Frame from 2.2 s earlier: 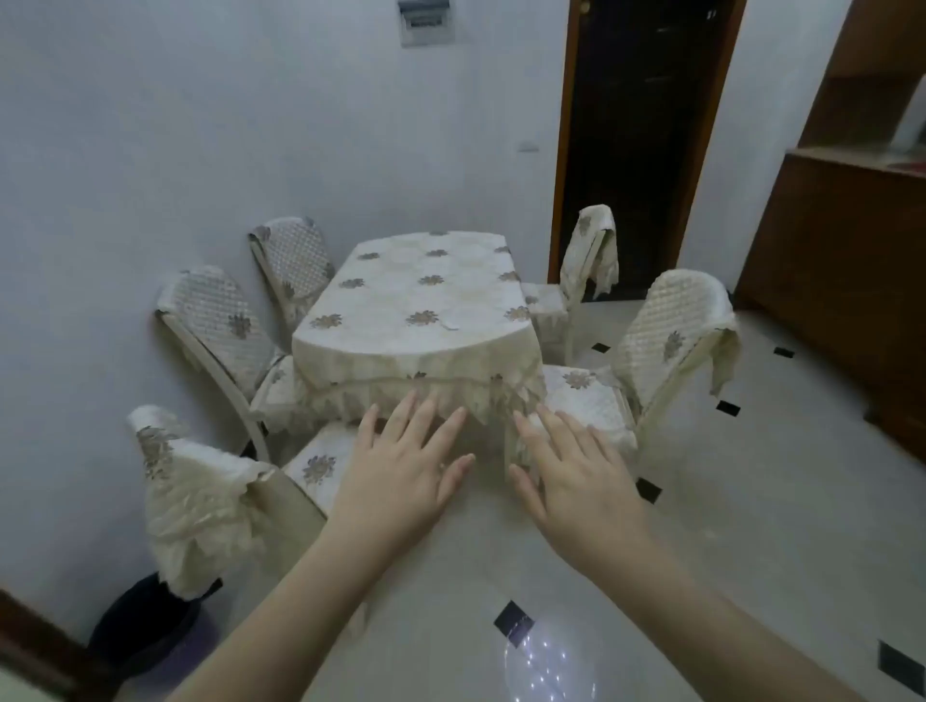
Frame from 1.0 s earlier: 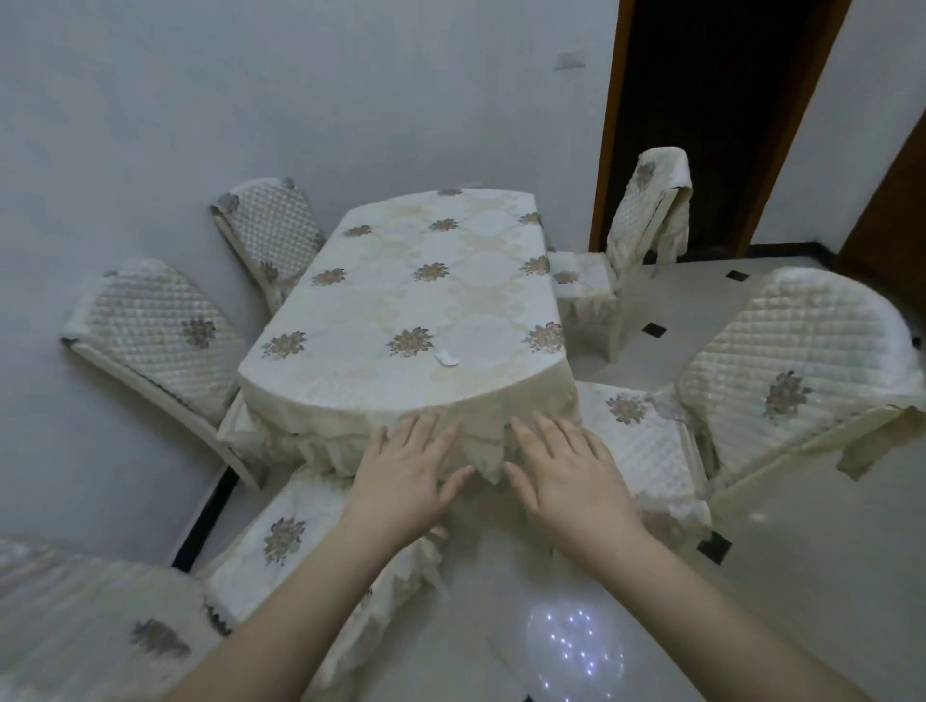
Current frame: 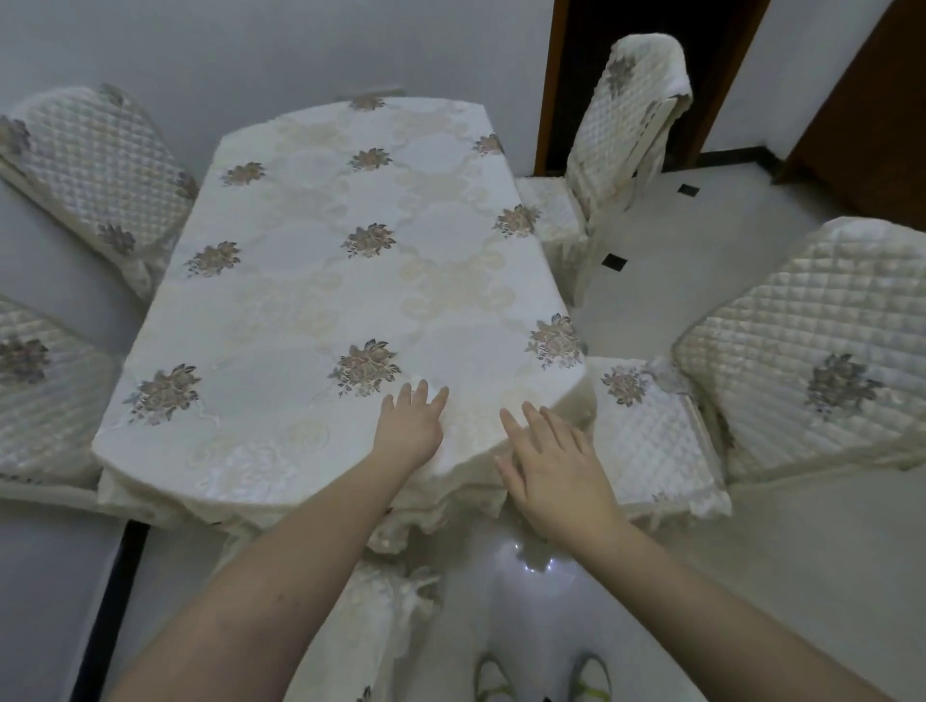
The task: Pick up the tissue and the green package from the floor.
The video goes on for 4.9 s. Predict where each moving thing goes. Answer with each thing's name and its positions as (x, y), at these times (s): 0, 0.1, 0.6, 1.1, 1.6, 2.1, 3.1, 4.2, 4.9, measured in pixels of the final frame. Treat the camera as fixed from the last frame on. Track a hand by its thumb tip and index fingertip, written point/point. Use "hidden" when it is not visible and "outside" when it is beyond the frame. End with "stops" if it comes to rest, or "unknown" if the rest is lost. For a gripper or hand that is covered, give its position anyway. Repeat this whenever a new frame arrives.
crumpled white tissue: hidden hidden hidden (600, 427) (772, 515) (681, 555) (608, 569) (720, 577) (850, 521)
crumpled white tissue: hidden hidden hidden hidden hidden (698, 554) hidden (792, 555) outside
left hand: (432, 418)/(440, 383) (427, 414)/(440, 381) (428, 415)/(432, 407) (602, 439)/(592, 422) (769, 510)/(765, 522) (690, 555)/(674, 559) (607, 551)/(614, 552) (728, 574)/(731, 554) (867, 520)/(879, 484)
right hand: (502, 455)/(513, 422) (506, 456)/(513, 427) (549, 459)/(552, 432) (703, 491)/(703, 463) (863, 537)/(844, 509) (710, 569)/(710, 544) (644, 570)/(645, 563) (780, 546)/(768, 546) outside

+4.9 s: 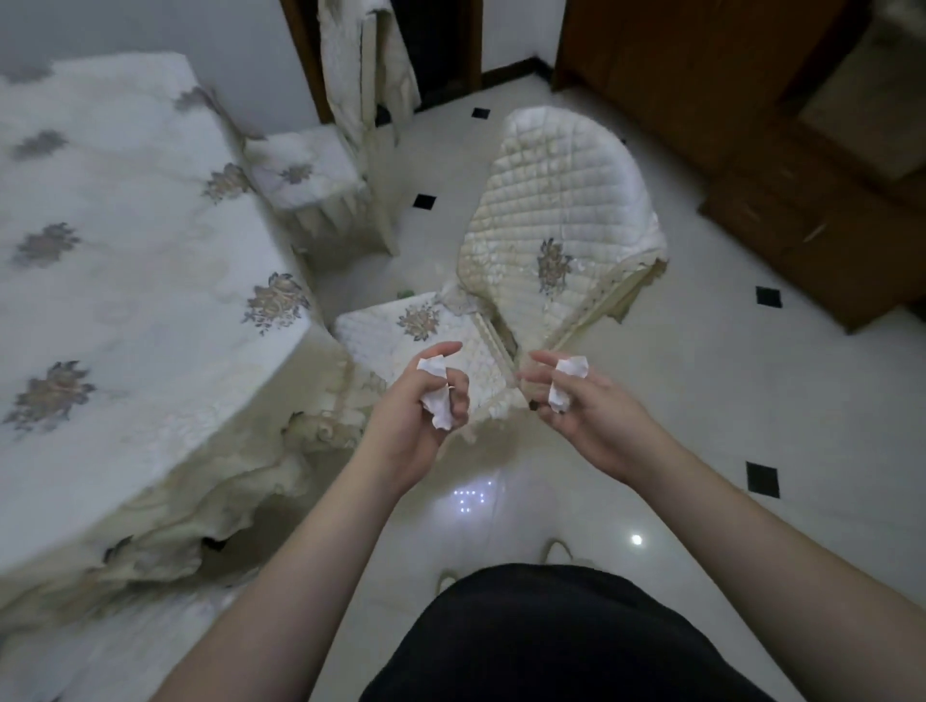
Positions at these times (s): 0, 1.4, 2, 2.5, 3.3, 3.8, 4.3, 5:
crumpled white tissue: (437, 394) (849, 345) (813, 194) (798, 133) (727, 55) (636, 21) outside (500, 11)
crumpled white tissue: (567, 381) outside outside (882, 165) (791, 53) (690, 8) outside outside
left hand: (447, 389)/(463, 352) (859, 346)/(887, 323) (821, 193)/(847, 177) (804, 132)/(824, 118) (738, 45)/(731, 45) (644, 10)/(639, 11) outside (501, 7)/outside
right hand: (545, 370)/(529, 356) outside (924, 207)/(917, 191) (878, 145)/(860, 136) (782, 36)/(765, 35) (681, 3)/(666, 3) outside outside

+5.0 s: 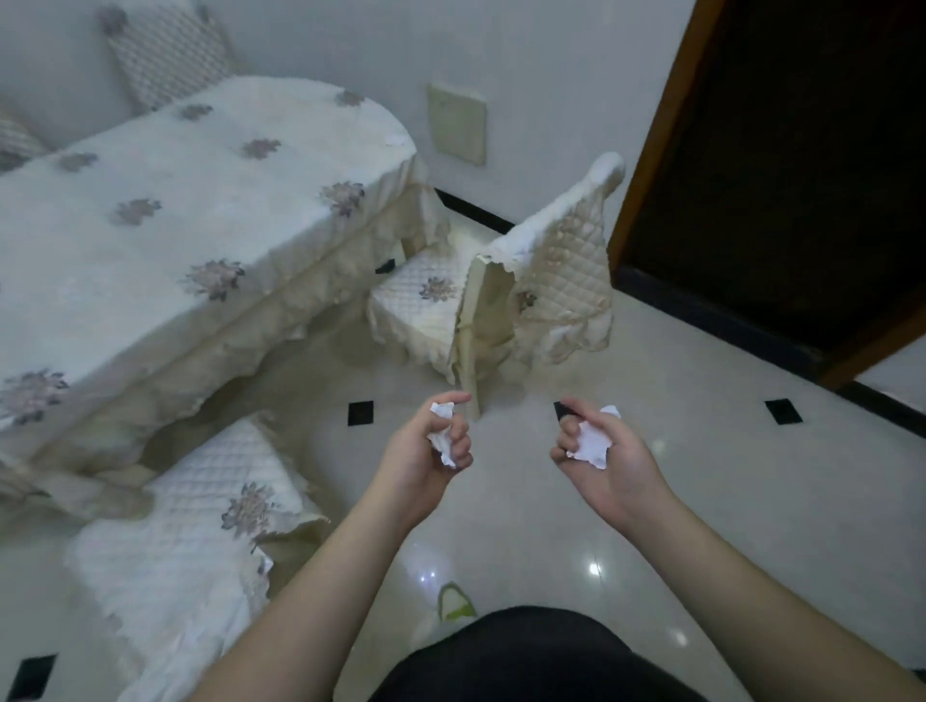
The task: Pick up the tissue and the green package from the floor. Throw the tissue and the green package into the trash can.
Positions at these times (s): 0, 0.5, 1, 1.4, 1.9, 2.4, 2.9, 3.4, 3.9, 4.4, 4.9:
crumpled white tissue: (443, 434) (376, 358) (382, 307) (355, 373) (369, 427) (376, 462) (379, 465) (382, 437) (339, 345) (337, 228) (443, 182)
crumpled white tissue: (592, 441) (498, 339) (454, 292) (418, 345) (406, 413) (410, 452) (416, 436) (423, 416) (396, 288) (448, 197) hidden
green plastic package: (421, 454) (421, 454) (421, 454) (421, 454) (421, 454) (420, 445) (419, 433) (417, 419) (388, 298) (428, 210) (574, 193)
left hand: (451, 433)/(467, 405) (389, 349)/(392, 332) (387, 298)/(388, 287) (354, 366)/(352, 355) (370, 421)/(367, 411) (378, 457)/(376, 447) (381, 461)/(379, 449) (382, 433)/(377, 422) (342, 336)/(336, 325) (343, 219)/(343, 197) (451, 176)/(460, 157)
right hand: (574, 415)/(561, 405) (488, 325)/(463, 323) (437, 285)/(428, 289) (406, 336)/(397, 340) (402, 414)/(399, 418) (409, 454)/(416, 450) (428, 450)/(427, 449) (419, 426)/(412, 420) (379, 304)/(373, 295) (421, 204)/(413, 193) (565, 192)/(558, 166)

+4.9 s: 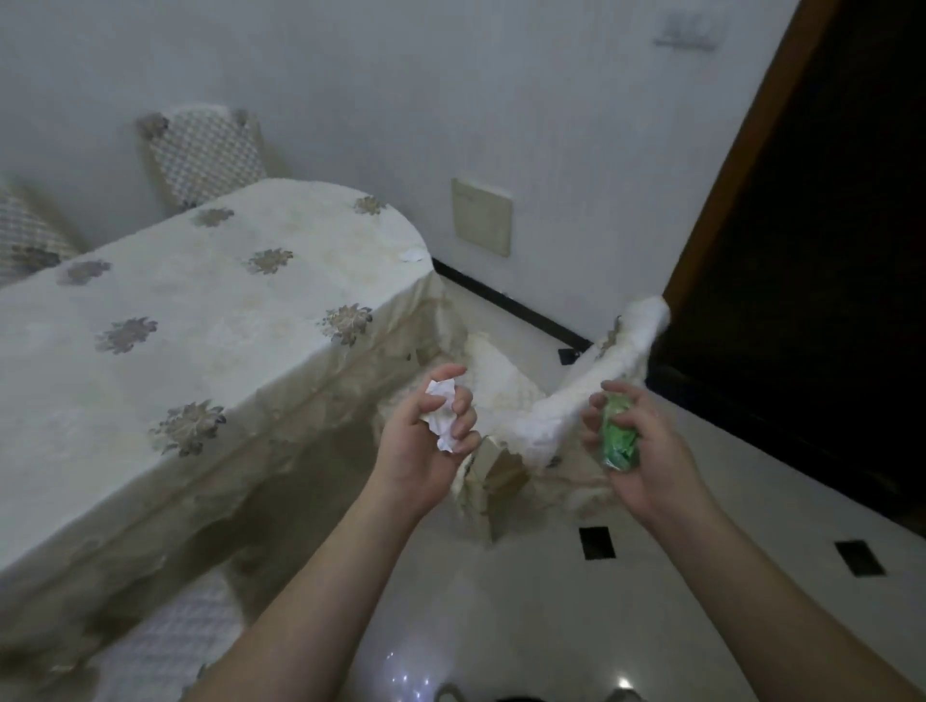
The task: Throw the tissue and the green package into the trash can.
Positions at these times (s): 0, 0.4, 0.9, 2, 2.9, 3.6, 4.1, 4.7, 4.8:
crumpled white tissue: (443, 412) (717, 419) (758, 395) (717, 218) (598, 172) (505, 162) hidden hidden hidden
green plastic package: (619, 433) outside outside (811, 228) (665, 147) (536, 137) (474, 157) (445, 169) (444, 168)
left hand: (453, 408)/(466, 377) (732, 411)/(742, 387) (772, 386)/(776, 368) (723, 209)/(729, 201) (602, 162)/(594, 161) (502, 155)/(496, 152) (434, 228)/(429, 229) (411, 254)/(401, 263) (407, 253)/(403, 258)
right hand: (605, 416)/(596, 383) outside outside (813, 198)/(792, 204) (653, 133)/(650, 133) (521, 130)/(520, 129) (458, 153)/(458, 153) (430, 165)/(429, 167) (429, 164)/(428, 165)

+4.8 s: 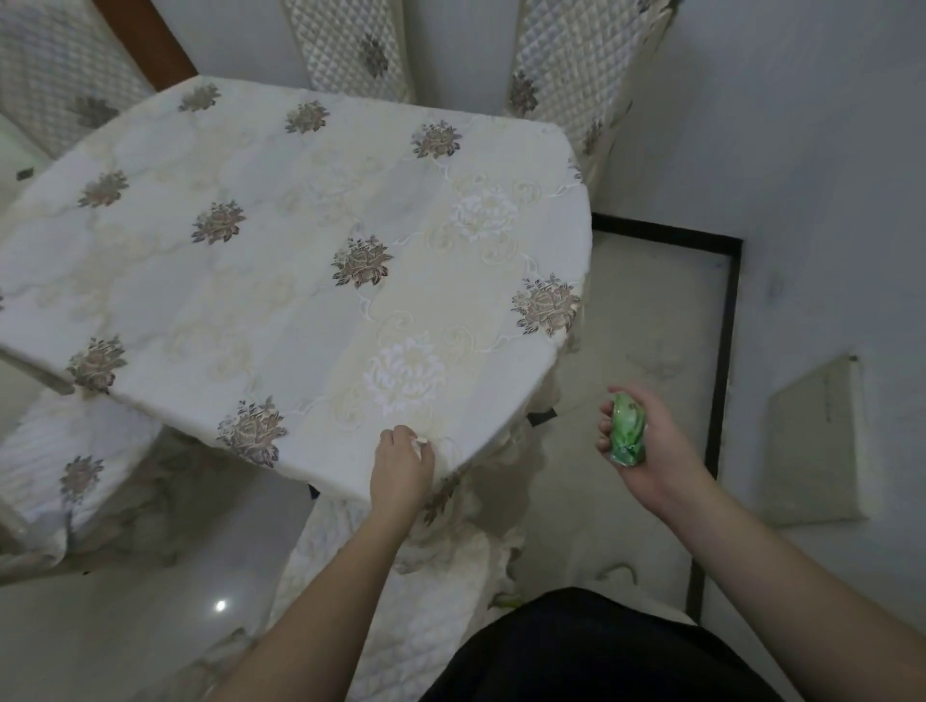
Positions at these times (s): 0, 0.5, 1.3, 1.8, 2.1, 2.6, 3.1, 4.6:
green plastic package: (627, 428) (746, 362) (825, 242) (863, 228) (873, 210) (858, 202) (802, 255) (692, 351)
small white tissue scrap: (420, 447) (567, 357) (674, 204) (724, 167) (769, 158) (742, 189) (715, 255) hidden
left hand: (424, 444)/(413, 443) (585, 352)/(571, 344) (685, 201)/(672, 196) (723, 185)/(746, 169) (776, 166)/(791, 167) (758, 185)/(749, 194) (724, 253)/(716, 256) (657, 382)/(666, 368)
right hand: (614, 390)/(607, 391) (733, 326)/(723, 324) (821, 209)/(815, 208) (864, 201)/(857, 199) (874, 189)/(871, 185) (867, 183)/(862, 182) (812, 242)/(804, 240) (697, 339)/(693, 339)

